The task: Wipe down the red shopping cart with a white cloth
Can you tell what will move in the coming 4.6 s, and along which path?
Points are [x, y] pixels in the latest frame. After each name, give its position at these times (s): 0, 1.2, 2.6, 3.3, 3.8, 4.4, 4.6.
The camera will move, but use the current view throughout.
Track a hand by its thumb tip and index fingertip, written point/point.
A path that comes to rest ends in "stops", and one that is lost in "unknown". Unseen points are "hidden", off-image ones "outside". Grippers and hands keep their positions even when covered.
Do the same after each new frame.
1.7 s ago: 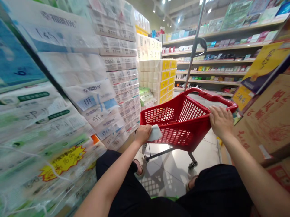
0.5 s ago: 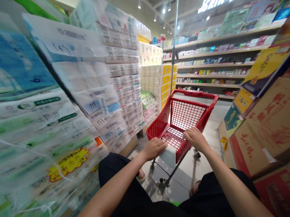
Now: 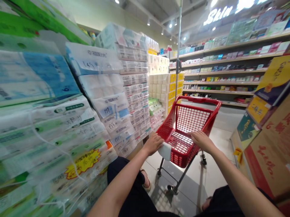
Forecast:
white cloth: [164, 151] [177, 163] [184, 165] [179, 161] [170, 140] [183, 149] [188, 151]
left hand: [163, 145]/[164, 142] [178, 150]/[179, 140] [187, 149]/[187, 143] [184, 160]/[186, 156] [174, 135]/[175, 135] [185, 140]/[184, 141] [191, 141]/[188, 142]
right hand: [192, 136]/[187, 135] [176, 155]/[179, 154] [185, 152]/[181, 145] [194, 154]/[192, 153] [194, 156]/[193, 157] [209, 153]/[209, 155] [214, 149]/[211, 150]

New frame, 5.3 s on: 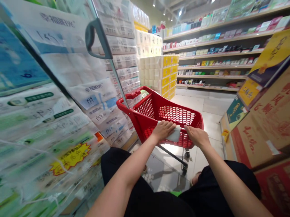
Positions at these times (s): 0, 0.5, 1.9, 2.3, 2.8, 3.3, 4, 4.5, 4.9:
white cloth: [174, 133] [142, 117] [152, 125] [169, 133] [176, 138] [183, 131] [141, 113] [153, 119] [181, 129]
left hand: [175, 131]/[175, 126] [145, 114]/[142, 111] [152, 121]/[153, 117] [173, 131]/[172, 126] [172, 136]/[180, 131] [178, 144]/[186, 142] [140, 122]/[144, 119] [158, 131]/[159, 125] [182, 144]/[185, 137]
right hand: [186, 127]/[187, 131] [185, 126]/[187, 132] [182, 128]/[183, 129] [181, 129]/[184, 135] [181, 131]/[185, 135] stops

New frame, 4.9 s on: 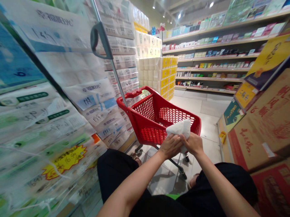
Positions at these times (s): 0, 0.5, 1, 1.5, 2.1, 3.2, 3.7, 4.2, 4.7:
red shopping cart: [160, 119] [159, 119] [159, 119] [159, 119] [159, 120] [161, 121] [161, 122] [162, 123] [167, 127]
white cloth: [180, 131] [170, 133] [168, 134] [179, 146] [174, 140] [191, 150] [173, 144] [182, 154] [176, 152]
left hand: [180, 146]/[184, 140] [163, 140]/[171, 136] [166, 140]/[170, 132] [184, 135]/[181, 131] [162, 128]/[158, 126] [162, 126]/[158, 128] [165, 131]/[158, 127] [163, 133]/[157, 129] [165, 135]/[158, 130]
right hand: [180, 135]/[184, 138] [181, 133]/[186, 138] [182, 133]/[185, 138] [183, 132]/[185, 130] [180, 135]/[179, 127] [196, 144]/[192, 144] [170, 135]/[172, 137] [180, 143]/[181, 148] [171, 142]/[170, 142]

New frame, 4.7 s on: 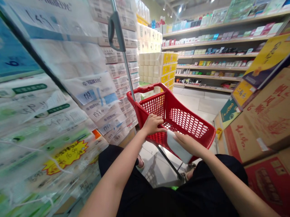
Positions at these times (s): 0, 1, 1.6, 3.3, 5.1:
white cloth: [179, 147] hidden [206, 154] hidden [195, 118]
left hand: [167, 131]/[161, 126] [172, 129]/[167, 127] [198, 152]/[186, 144] [192, 160]/[178, 150] [190, 145]/[183, 146]

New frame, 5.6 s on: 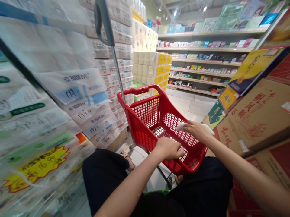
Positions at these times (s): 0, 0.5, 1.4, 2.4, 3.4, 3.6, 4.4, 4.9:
red shopping cart: [161, 128] [160, 128] [161, 127] [165, 126] [164, 124] [164, 125] [166, 118] [164, 115]
white cloth: [193, 128] [194, 128] [198, 127] [162, 138] [179, 151] [180, 151] [178, 148] [164, 143]
left hand: [183, 149]/[176, 150] [182, 146]/[178, 145] [185, 146]/[182, 143] [161, 139]/[163, 121] [165, 142]/[163, 120] [164, 140]/[162, 118] [163, 119]/[161, 119] [167, 121]/[168, 119]

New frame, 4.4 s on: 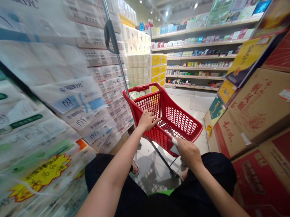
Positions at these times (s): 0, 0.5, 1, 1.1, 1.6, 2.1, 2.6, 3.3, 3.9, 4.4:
white cloth: [176, 146] [162, 142] [172, 142] [170, 142] [183, 140] [172, 145] [170, 138] [174, 134] [171, 138] [157, 140]
left hand: [159, 119]/[157, 119] [163, 121]/[164, 119] [166, 127]/[167, 126] [165, 127]/[166, 127] [164, 129]/[165, 129] [158, 125]/[155, 125] [152, 115]/[152, 117] [154, 117]/[153, 118] stops
right hand: [177, 144]/[176, 140] [163, 140]/[161, 135] [173, 136]/[174, 137] [169, 138]/[170, 139] [182, 132]/[184, 134] [166, 136]/[169, 139] [159, 130]/[163, 134] [163, 132]/[166, 132] [167, 137]/[171, 136] [157, 140]/[155, 135]

